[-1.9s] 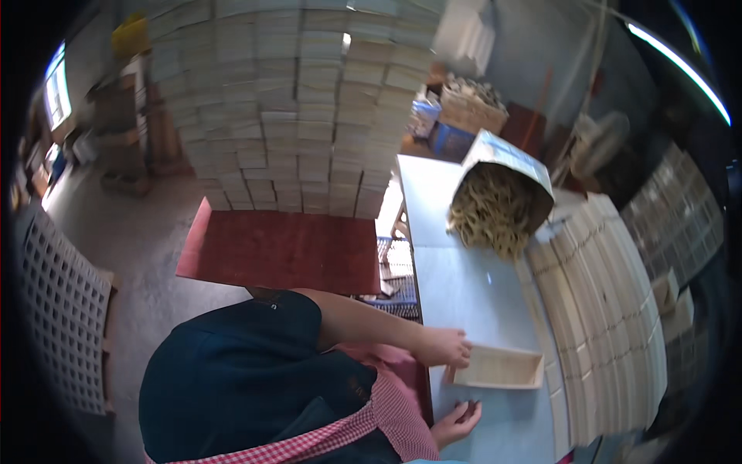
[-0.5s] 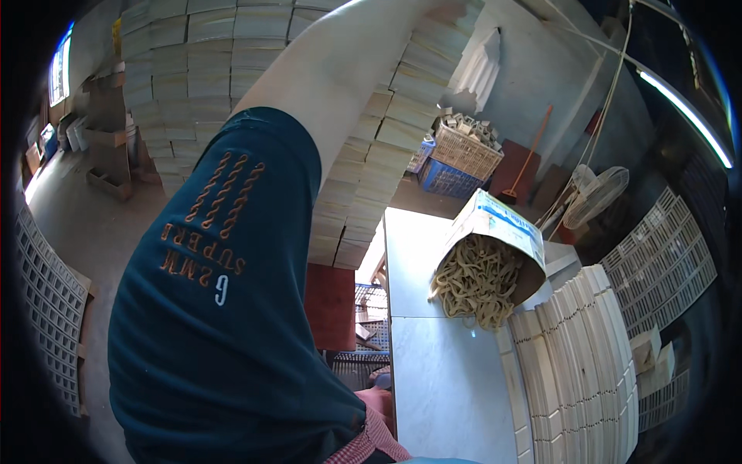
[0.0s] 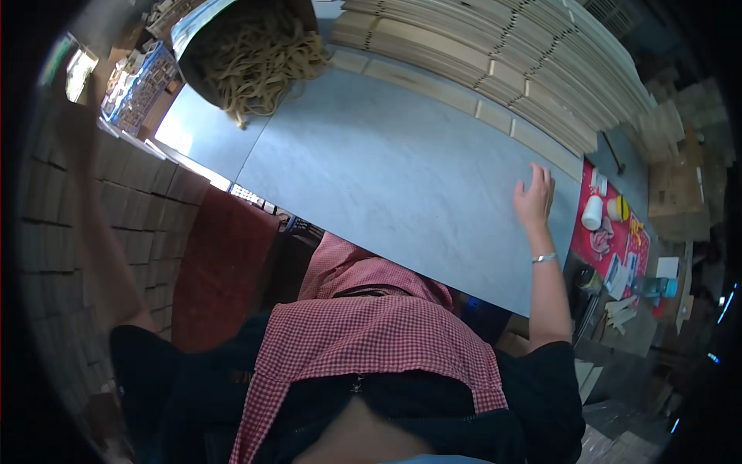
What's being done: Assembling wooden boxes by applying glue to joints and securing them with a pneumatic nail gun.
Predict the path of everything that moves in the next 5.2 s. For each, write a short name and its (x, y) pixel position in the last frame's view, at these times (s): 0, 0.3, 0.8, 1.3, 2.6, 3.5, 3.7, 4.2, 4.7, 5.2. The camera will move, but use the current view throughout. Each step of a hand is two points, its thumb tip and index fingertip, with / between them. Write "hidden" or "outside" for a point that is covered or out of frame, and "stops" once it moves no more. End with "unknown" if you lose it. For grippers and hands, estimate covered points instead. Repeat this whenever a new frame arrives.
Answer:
grooved wooden strip that folds into a box frame: (446, 95) (446, 95) (476, 135) (481, 130) (425, 186) (416, 186) (411, 184) (407, 183) (423, 184) (424, 183)
tan rubber band: hidden hidden hidden hidden hidden hidden hidden (335, 20) (424, 102) (431, 115)
tan rubber band: hidden hidden hidden hidden hidden hidden hidden (312, 34) (409, 119) (431, 131)
curled tan rubber band: hidden hidden hidden hidden hidden hidden hidden (314, 47) (357, 98) (357, 98)
right hand: (522, 182)/(528, 165) (548, 161)/(547, 145) (573, 224)/(578, 212) (513, 203)/(511, 186) (439, 209)/(444, 203) (366, 166)/(355, 152) (346, 74)/(343, 64) (350, 2)/(349, 8) (415, 82)/(416, 91) (424, 98)/(428, 107)

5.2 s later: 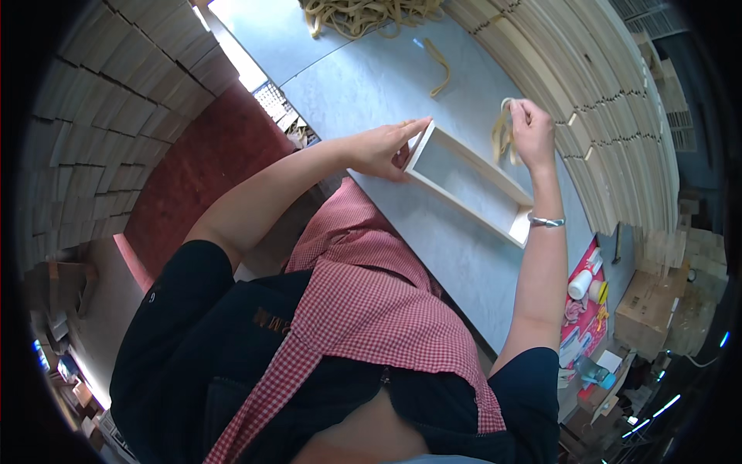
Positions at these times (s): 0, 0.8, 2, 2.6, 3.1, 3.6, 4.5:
grooved wooden strip that folds into a box frame: (471, 183) (471, 183) (470, 183) (470, 187) (475, 189) (476, 189) (492, 218)
tan rubber band: (508, 125) (436, 119) (464, 207) (459, 211) (407, 154) (409, 136) (474, 218)
left hand: (399, 177)/(429, 119) (401, 180)/(429, 105) (396, 176)/(426, 121) (394, 173)/(425, 120) (402, 153)/(407, 150) (408, 149)/(405, 137) (407, 165)/(425, 148)
right hand: (511, 107)/(508, 116) (439, 139)/(443, 140) (497, 255)/(497, 247) (530, 237)/(537, 223) (422, 173)/(430, 179) (411, 175)/(426, 187) (550, 272)/(536, 260)

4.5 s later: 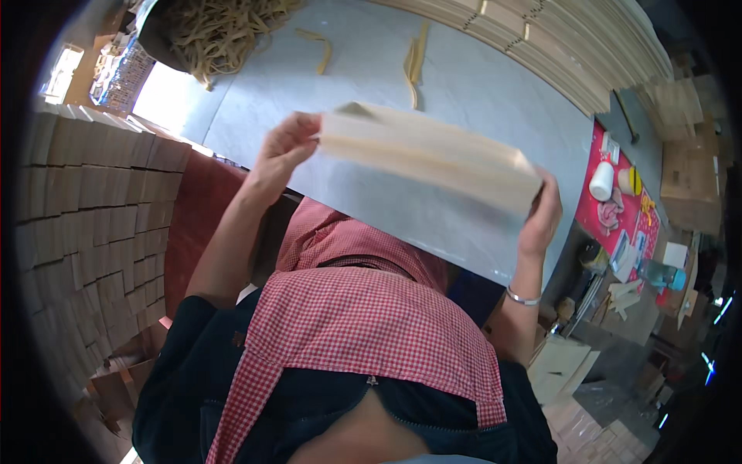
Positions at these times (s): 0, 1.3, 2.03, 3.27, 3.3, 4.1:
white glue bottle with red nozzle: (602, 181) (602, 181) (624, 193) (424, 150) (425, 147) (490, 162)
left hand: (321, 151)/(331, 126) (195, 33)/(191, 23) (404, 214)/(424, 191) (414, 226)/(429, 206) stops
right hand: (542, 184)/(521, 177) (587, 174)/(603, 182) (622, 192)/(630, 198) (422, 164)/(455, 130) (422, 160)/(456, 126) (483, 171)/(522, 151)

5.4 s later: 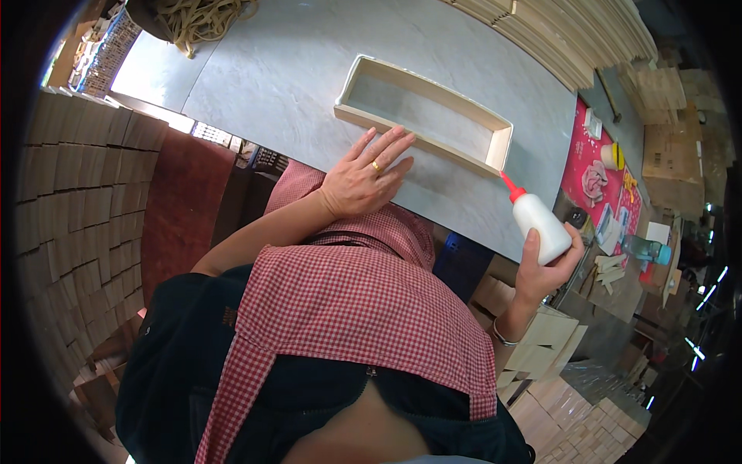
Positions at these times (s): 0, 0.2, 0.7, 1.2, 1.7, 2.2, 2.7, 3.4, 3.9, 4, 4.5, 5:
white glue bottle with red nozzle: (539, 225) (505, 201) (420, 148) (494, 197) (536, 232) (579, 191) (591, 163) stops
left hand: (394, 179)/(409, 159) (400, 181)/(412, 164) (404, 187)/(411, 168) (404, 183)/(410, 164) (399, 183)/(408, 162) (393, 185)/(403, 163) (404, 189)/(411, 161) (407, 192)/(417, 167) (385, 182)/(398, 159) (378, 179)/(390, 158) (371, 169)/(383, 151) (379, 175)/(389, 155)
right hand: (533, 230)/(564, 223) (503, 212)/(533, 198) (409, 159)/(449, 134) (486, 204)/(521, 192) (533, 234)/(559, 231) (579, 193)/(587, 205) (554, 113)/(564, 101) (393, 169)/(393, 123) (590, 185)/(599, 181) (591, 184)/(599, 184) (605, 214)/(613, 223) (554, 314)/(542, 333)

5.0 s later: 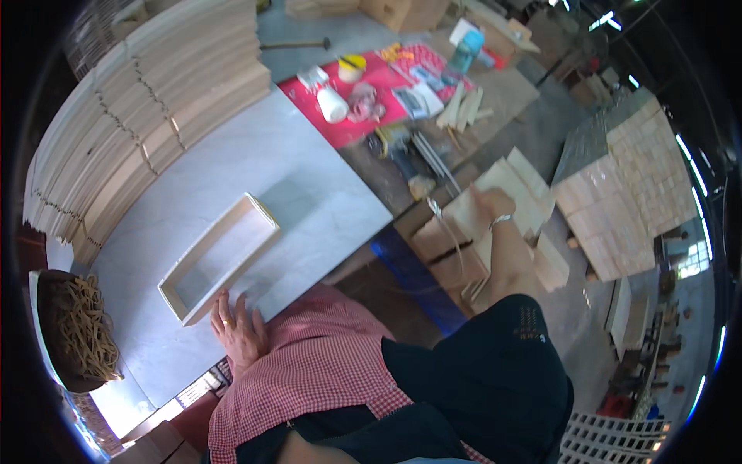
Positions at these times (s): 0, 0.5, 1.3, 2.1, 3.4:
thin rectangular wooden panel: hidden (419, 118) (194, 242) (217, 257) (216, 256)
left hand: (254, 313)/(241, 298) (253, 307)/(240, 287) (167, 330)/(159, 321) (196, 325)/(191, 323) (190, 328)/(187, 328)
right hand: (473, 186)/(490, 202) (417, 161)/(435, 126) (261, 229)/(211, 193) (270, 237)/(225, 206) (296, 216)/(293, 215)

